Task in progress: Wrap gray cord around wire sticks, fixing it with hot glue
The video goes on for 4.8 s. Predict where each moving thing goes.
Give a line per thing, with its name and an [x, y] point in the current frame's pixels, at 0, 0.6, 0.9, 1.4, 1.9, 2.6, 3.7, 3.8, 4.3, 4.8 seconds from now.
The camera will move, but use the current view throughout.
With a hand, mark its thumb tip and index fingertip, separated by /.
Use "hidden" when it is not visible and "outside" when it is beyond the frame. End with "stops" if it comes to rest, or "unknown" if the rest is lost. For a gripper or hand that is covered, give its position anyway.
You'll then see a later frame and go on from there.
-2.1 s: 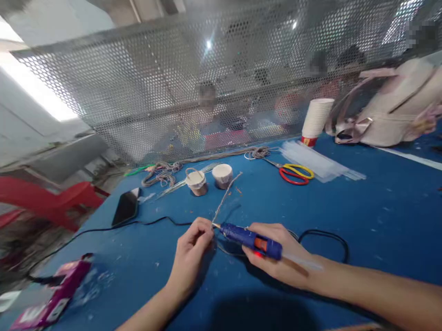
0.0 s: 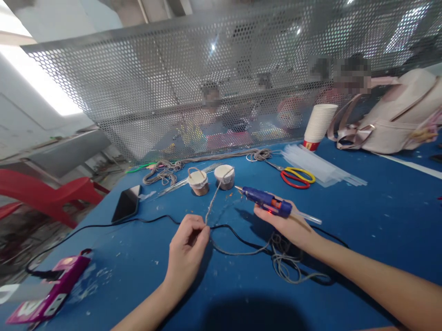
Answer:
blue hot glue gun: [267, 200] [255, 188] [257, 189] [260, 191] stops
cord-wrapped wire stick: [215, 194] [223, 197] [223, 196] [227, 196] [236, 200] [239, 205] [238, 204] [239, 205] [229, 199] [232, 200]
long gray cord: [285, 257] [285, 257] [285, 257] [288, 242] stops
left hand: [207, 227]/[207, 236] [212, 229]/[212, 239] [211, 230]/[212, 239] [219, 233]/[222, 236] [214, 237]/[223, 236] [218, 235]/[223, 234] [222, 232]/[218, 238] [223, 232]/[219, 240] [223, 232]/[220, 240] [224, 232]/[223, 241]
right hand: [256, 208]/[261, 210] [256, 195]/[257, 192] [263, 200]/[267, 195] [219, 234]/[222, 234] [223, 232]/[226, 233] [229, 232]/[232, 235] [227, 239]/[229, 241] stops

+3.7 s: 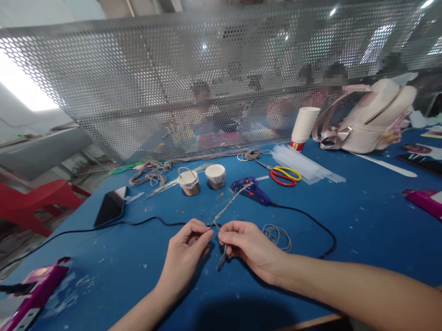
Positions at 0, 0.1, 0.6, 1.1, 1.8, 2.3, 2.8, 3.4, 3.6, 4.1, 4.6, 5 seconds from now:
cord-wrapped wire stick: [229, 203] [230, 204] [220, 198] [223, 199] [225, 198] [222, 199] [224, 200] [229, 199] [227, 201] [211, 196] [220, 200] [221, 202]

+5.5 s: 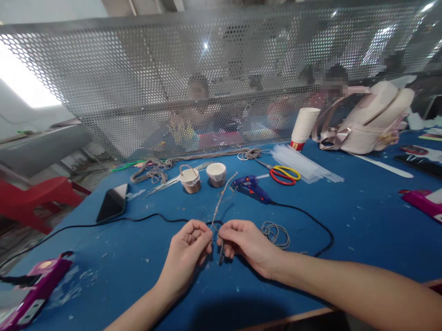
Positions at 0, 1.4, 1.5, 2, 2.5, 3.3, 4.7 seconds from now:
blue hot glue gun: [251, 188] [251, 188] [251, 188] [251, 188] [251, 188] [248, 178] [243, 225]
cord-wrapped wire stick: [220, 198] [217, 196] [220, 197] [229, 200] [211, 191] [207, 191] [215, 193]
long gray cord: [276, 234] [274, 237] [274, 237] [274, 241] [223, 249] stops
left hand: [213, 229]/[208, 236] [208, 227]/[205, 229] [207, 230]/[205, 233] [212, 232]/[213, 242] [203, 223]/[201, 233] [204, 219]/[200, 230] [205, 229]/[203, 238]
right hand: [217, 232]/[219, 241] [213, 234]/[215, 238] [213, 235]/[215, 238] [210, 253]/[210, 257] [238, 215]/[244, 218] [248, 185]/[247, 188] [236, 237]/[242, 248]

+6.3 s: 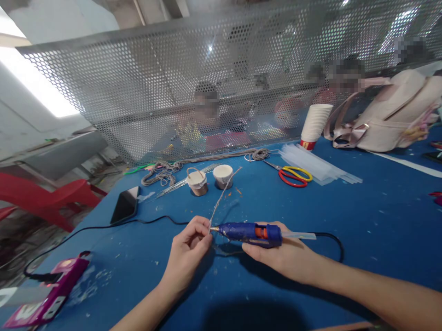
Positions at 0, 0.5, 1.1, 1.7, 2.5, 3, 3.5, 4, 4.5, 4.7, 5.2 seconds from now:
blue hot glue gun: [251, 234] [251, 233] [252, 227] [270, 199] [265, 184] [264, 188] stops
cord-wrapped wire stick: [222, 195] [221, 196] [222, 196] [215, 194] [221, 192] [224, 195] [229, 197] [229, 197] [231, 197] [231, 197] [229, 194]
long gray cord: [231, 255] [231, 255] [231, 255] [231, 255] [231, 255] [285, 242] stops
left hand: [212, 232]/[209, 244] [212, 232]/[209, 245] [212, 231]/[209, 244] [209, 229]/[205, 239] [211, 231]/[208, 242] [213, 236]/[212, 245] [210, 238]/[206, 243] [214, 228]/[207, 231] [215, 229]/[210, 238] [214, 229]/[210, 239] [211, 227]/[207, 236]
right hand: [246, 246]/[247, 248] [244, 244]/[252, 254] [246, 241]/[249, 252] [260, 210]/[258, 221] [267, 194]/[271, 193] [213, 238]/[215, 239] [211, 239]/[216, 241] [217, 237]/[219, 240] [216, 238]/[219, 235] [216, 237]/[222, 232] [216, 237]/[223, 239]

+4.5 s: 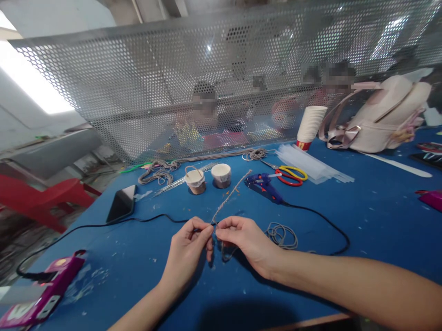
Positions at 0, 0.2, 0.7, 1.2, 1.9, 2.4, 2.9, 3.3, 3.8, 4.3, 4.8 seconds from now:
cord-wrapped wire stick: [229, 195] [229, 194] [227, 192] [226, 192] [216, 193] [226, 192] [218, 194] [229, 194] [218, 190] [227, 192] [235, 196]

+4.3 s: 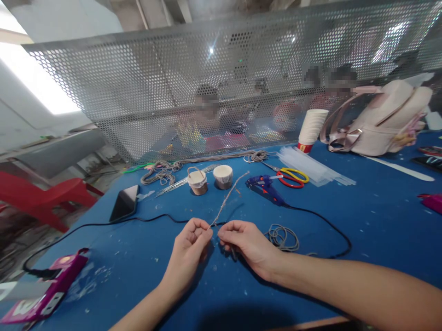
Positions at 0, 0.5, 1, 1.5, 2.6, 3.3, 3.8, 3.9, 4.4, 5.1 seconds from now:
cord-wrapped wire stick: [229, 193] [237, 197] [232, 193] [239, 200] [242, 197] [230, 192] [234, 197] [234, 197] [208, 189] [213, 201]
long gray cord: [282, 237] [282, 238] [282, 238] [282, 238] [283, 237] [282, 237] [283, 237] [282, 237] [281, 240] [280, 254]

